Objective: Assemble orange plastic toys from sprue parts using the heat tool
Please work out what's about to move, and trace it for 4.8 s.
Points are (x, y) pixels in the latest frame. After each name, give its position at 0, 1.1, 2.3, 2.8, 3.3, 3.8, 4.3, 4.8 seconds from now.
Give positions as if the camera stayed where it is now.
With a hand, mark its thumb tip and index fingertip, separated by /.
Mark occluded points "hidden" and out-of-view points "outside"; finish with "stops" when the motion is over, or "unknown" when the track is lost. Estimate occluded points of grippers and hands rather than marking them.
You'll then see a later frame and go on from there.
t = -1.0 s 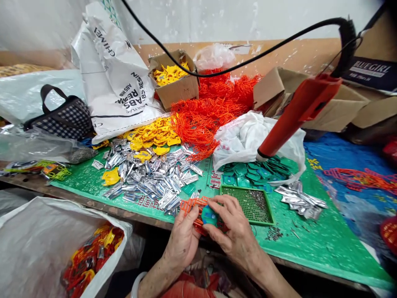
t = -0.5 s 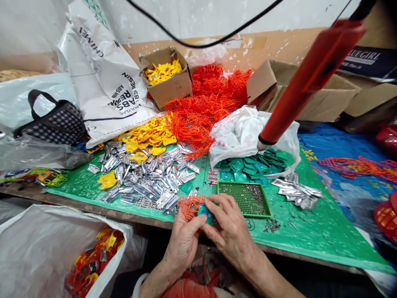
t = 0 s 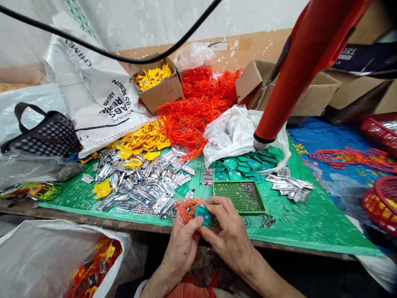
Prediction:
orange plastic toy car frame: (194, 212) (207, 227) (223, 238) stops
teal plastic toy part: (203, 215) (208, 224) (225, 233) stops
red corded electric screwdriver: (301, 70) (301, 70) (306, 157) (306, 158) (307, 159) (314, 199) (304, 200) (313, 204)
left hand: (204, 216)/(198, 203) (211, 222)/(207, 210) (226, 231)/(226, 218) (228, 232)/(228, 222) (229, 230)/(225, 223) (229, 235)/(225, 223) (229, 236)/(224, 222) (234, 236)/(226, 223)
right hand: (203, 221)/(203, 211) (278, 154)/(312, 125) (257, 173)/(267, 170) (257, 173)/(267, 172) (257, 175)/(266, 174) (262, 210)/(283, 179) (249, 219)/(266, 175) (241, 232)/(249, 184)

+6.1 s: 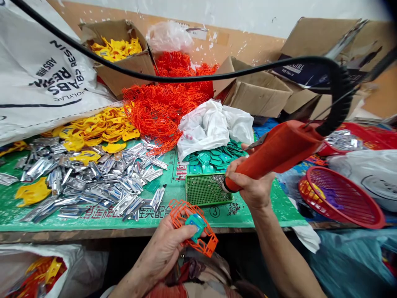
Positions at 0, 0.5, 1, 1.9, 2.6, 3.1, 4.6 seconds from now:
orange plastic toy car frame: (194, 228) (191, 225) (187, 223) (187, 224) (185, 221) (181, 222) (194, 249)
teal plastic toy part: (195, 226) (193, 223) (187, 220) (188, 222) (188, 220) (184, 216) (190, 230)
red corded electric screwdriver: (273, 155) (272, 155) (298, 147) (300, 193) (304, 183) (283, 148) (285, 160)
left hand: (201, 226)/(197, 219) (199, 223)/(195, 217) (192, 217)/(188, 208) (194, 221)/(192, 211) (194, 219)/(191, 209) (187, 216)/(179, 190) (187, 216)/(189, 215)
right hand: (230, 172)/(238, 166) (229, 173)/(236, 173) (240, 171)/(250, 167) (240, 220)/(257, 161) (232, 212)/(251, 158) (220, 180)/(224, 179) (225, 194)/(238, 144)

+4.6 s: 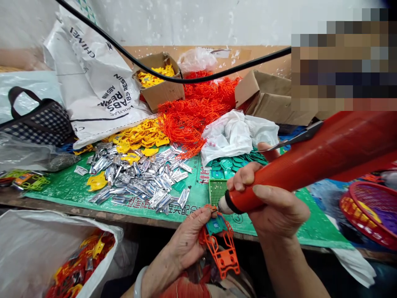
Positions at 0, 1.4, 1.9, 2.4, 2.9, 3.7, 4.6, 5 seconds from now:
orange plastic toy car frame: (220, 243) (218, 230) (218, 231) (216, 229) (213, 225) (214, 232) (222, 237) (214, 221)
teal plastic toy part: (216, 225) (211, 218) (211, 218) (211, 217) (209, 218) (213, 221) (222, 230) (218, 226)
red corded electric screwdriver: (310, 161) (315, 169) (314, 171) (313, 173) (311, 184) (311, 166) (288, 162) (281, 159)
left hand: (214, 212)/(214, 212) (213, 220)/(209, 207) (212, 219)/(209, 207) (213, 219)/(208, 208) (214, 220)/(208, 210) (217, 218)/(213, 213) (218, 213)/(228, 218) (222, 216)/(227, 218)
right hand: (253, 188)/(265, 148) (273, 194)/(281, 168) (275, 195)/(281, 166) (271, 198)/(279, 165) (250, 204)/(267, 168) (265, 190)/(270, 159) (321, 187)/(281, 142) (292, 191)/(261, 144)

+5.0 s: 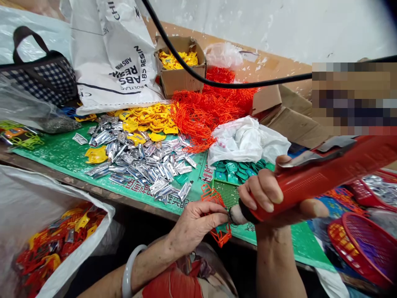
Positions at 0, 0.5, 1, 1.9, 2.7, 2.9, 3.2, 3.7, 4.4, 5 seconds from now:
orange plastic toy car frame: (218, 220) (221, 226) (227, 232) (229, 230) (226, 221) (232, 225) (224, 209) (208, 206) (207, 200) (217, 213)
teal plastic toy part: (221, 226) (221, 224) (227, 226) (228, 223) (224, 217) (228, 218) (223, 204) (211, 207) (211, 202) (218, 212)
red corded electric screwdriver: (319, 175) (316, 174) (317, 175) (305, 170) (301, 169) (308, 169) (339, 166) (332, 181) (323, 187) (338, 181)
left hand: (228, 217)/(232, 220) (223, 209)/(223, 219) (232, 215)/(228, 217) (228, 212)/(226, 214) (225, 208)/(223, 207) (227, 208)/(222, 208) (224, 200)/(218, 203) (215, 203)/(195, 175) (212, 199)/(208, 187) (221, 209)/(217, 198)
right hand: (326, 210)/(298, 156) (319, 209)/(289, 156) (323, 202)/(289, 159) (313, 193)/(279, 154) (305, 192)/(281, 154) (309, 198)/(283, 156) (315, 198)/(304, 158) (271, 191)/(283, 169) (263, 192)/(273, 179) (278, 191)/(294, 165)

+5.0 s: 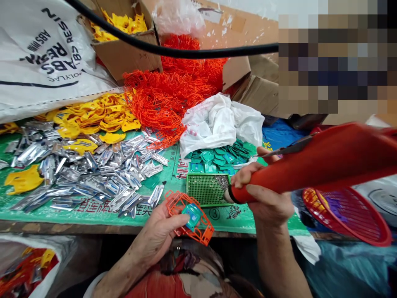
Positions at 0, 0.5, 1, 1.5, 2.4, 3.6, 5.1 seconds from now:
orange plastic toy car frame: (190, 219) (188, 219) (188, 220) (186, 217) (189, 218) (162, 269) (122, 240)
teal plastic toy part: (192, 216) (190, 214) (190, 214) (190, 214) (192, 212) (165, 260) (121, 239)
red corded electric screwdriver: (310, 164) (274, 217) hidden hidden hidden (271, 140) (266, 80)
silver plastic toy part: (156, 195) (156, 195) (156, 195) (156, 195) (156, 195) (156, 195) (148, 198)
left hand: (193, 213)/(191, 199) (192, 211)/(191, 203) (191, 211)/(190, 202) (196, 210)/(191, 202) (190, 207)/(192, 200) (164, 244)/(172, 235) (109, 227)/(124, 220)
right hand: (248, 185)/(263, 150) (277, 241)/(278, 165) (254, 241)/(260, 174) (246, 237)/(247, 171) (242, 232)/(253, 170) (229, 154)/(238, 144) (145, 204)/(150, 196)

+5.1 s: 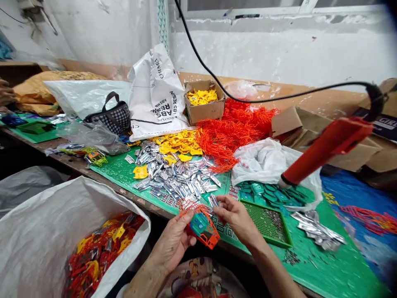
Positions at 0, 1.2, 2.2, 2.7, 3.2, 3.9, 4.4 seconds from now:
orange plastic toy car frame: (200, 224) (230, 211) (244, 220) (245, 222) (241, 221) (237, 221) (236, 220)
silver plastic toy part: (213, 203) (240, 232) (245, 234) (246, 238) (243, 236) (239, 235) hidden
left hand: (196, 210)/(199, 212) (228, 222)/(232, 216) (239, 236)/(248, 235) (237, 240)/(251, 242) (237, 240)/(248, 242) (232, 238)/(240, 249) (237, 238)/(245, 246)
right hand: (212, 206)/(212, 203) (239, 226)/(236, 224) (253, 236)/(253, 232) (250, 243)/(247, 232) unknown

